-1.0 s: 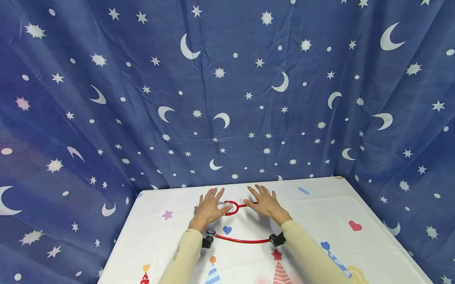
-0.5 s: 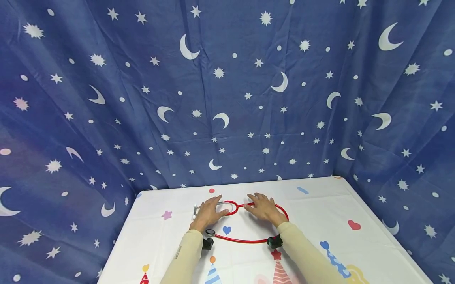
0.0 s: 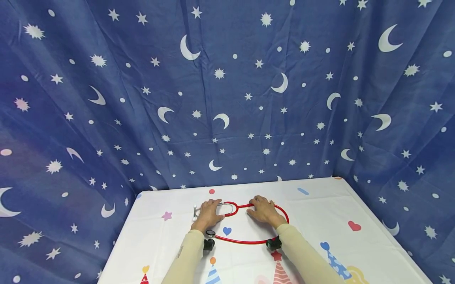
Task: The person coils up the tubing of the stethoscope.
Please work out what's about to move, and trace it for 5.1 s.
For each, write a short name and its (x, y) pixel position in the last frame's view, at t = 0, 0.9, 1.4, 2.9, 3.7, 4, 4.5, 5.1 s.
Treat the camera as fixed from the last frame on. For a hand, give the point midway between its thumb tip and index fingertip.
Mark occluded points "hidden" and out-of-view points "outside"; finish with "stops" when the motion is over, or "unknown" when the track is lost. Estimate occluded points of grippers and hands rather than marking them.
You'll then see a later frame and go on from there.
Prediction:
red stethoscope: (237, 209) (240, 208) (241, 206) (243, 212) (246, 219) (251, 223) (256, 226) (258, 227)
left hand: (222, 207) (221, 215) (219, 213) (223, 221) (225, 224) (229, 227) (233, 232) (238, 233)
right hand: (248, 206) (252, 202) (253, 202) (262, 207) (266, 204) (263, 201) (255, 202) (248, 203)

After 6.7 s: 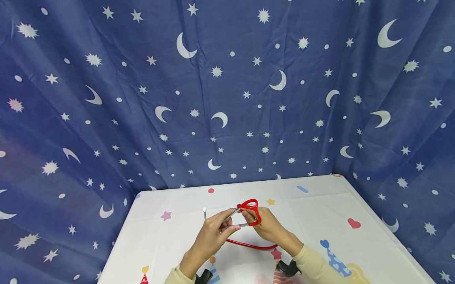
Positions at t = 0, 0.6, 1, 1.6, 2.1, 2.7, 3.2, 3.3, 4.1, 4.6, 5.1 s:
red stethoscope: (251, 215) (242, 209) (238, 208) (235, 210) (236, 211) (237, 215) (239, 222) (241, 223) (246, 235) (251, 238) (250, 238)
left hand: (237, 220) (229, 213) (227, 211) (224, 211) (225, 212) (226, 215) (228, 220) (229, 221) (236, 235) (240, 239) (241, 240)
right hand: (240, 215) (245, 224) (243, 224) (246, 231) (246, 233) (248, 225) (248, 221) (248, 220) (246, 223) (250, 226) (248, 222)

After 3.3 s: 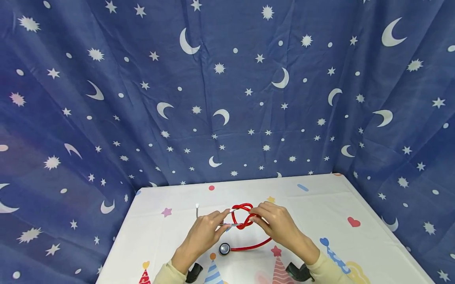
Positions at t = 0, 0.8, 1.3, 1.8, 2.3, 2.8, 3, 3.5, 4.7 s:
red stethoscope: (242, 220) (247, 232) (252, 235) (251, 235) (250, 233) (246, 227) (245, 225) (239, 214) (231, 207)
left hand: (230, 218) (237, 232) (241, 236) (242, 237) (241, 236) (238, 230) (236, 228) (230, 217) (223, 210)
right hand: (249, 217) (247, 221) (251, 223) (249, 220) (248, 215) (245, 212) (244, 214) (243, 219) (238, 229)

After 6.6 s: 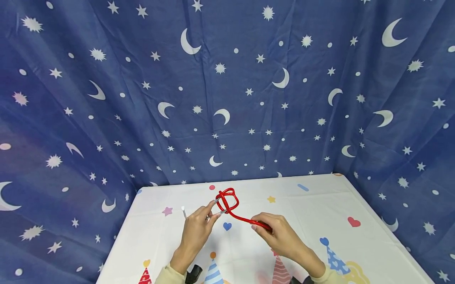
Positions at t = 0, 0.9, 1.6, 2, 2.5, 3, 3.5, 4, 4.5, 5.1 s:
red stethoscope: (227, 204) (243, 221) (248, 228) (251, 230) (254, 234) (244, 219) (236, 210) (233, 207) stops
left hand: (217, 208) (232, 224) (237, 230) (239, 233) (242, 236) (234, 225) (227, 217) (225, 214) (222, 212) (222, 213)
right hand: (250, 225) (255, 217) (254, 213) (253, 214) (255, 218) (252, 221) (246, 222) (245, 227) (243, 234) (243, 233)

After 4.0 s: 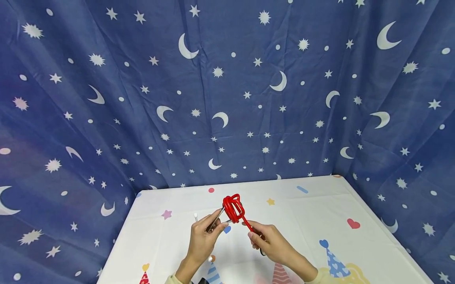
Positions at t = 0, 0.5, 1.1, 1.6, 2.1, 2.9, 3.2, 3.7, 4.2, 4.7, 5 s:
red stethoscope: (232, 209) (229, 208) (229, 209) (229, 209) (231, 211) (236, 214) (238, 215) stops
left hand: (224, 217) (220, 214) (221, 215) (221, 216) (224, 217) (228, 220) (229, 221) stops
right hand: (243, 229) (242, 236) (242, 235) (240, 240) (239, 243) (245, 236) (248, 235) (249, 231) (247, 227) (250, 222) (250, 220)

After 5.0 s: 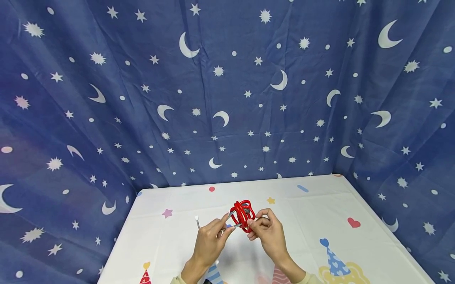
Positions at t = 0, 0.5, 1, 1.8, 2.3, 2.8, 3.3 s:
right hand: (251, 219) (251, 218) (251, 218) (250, 213) stops

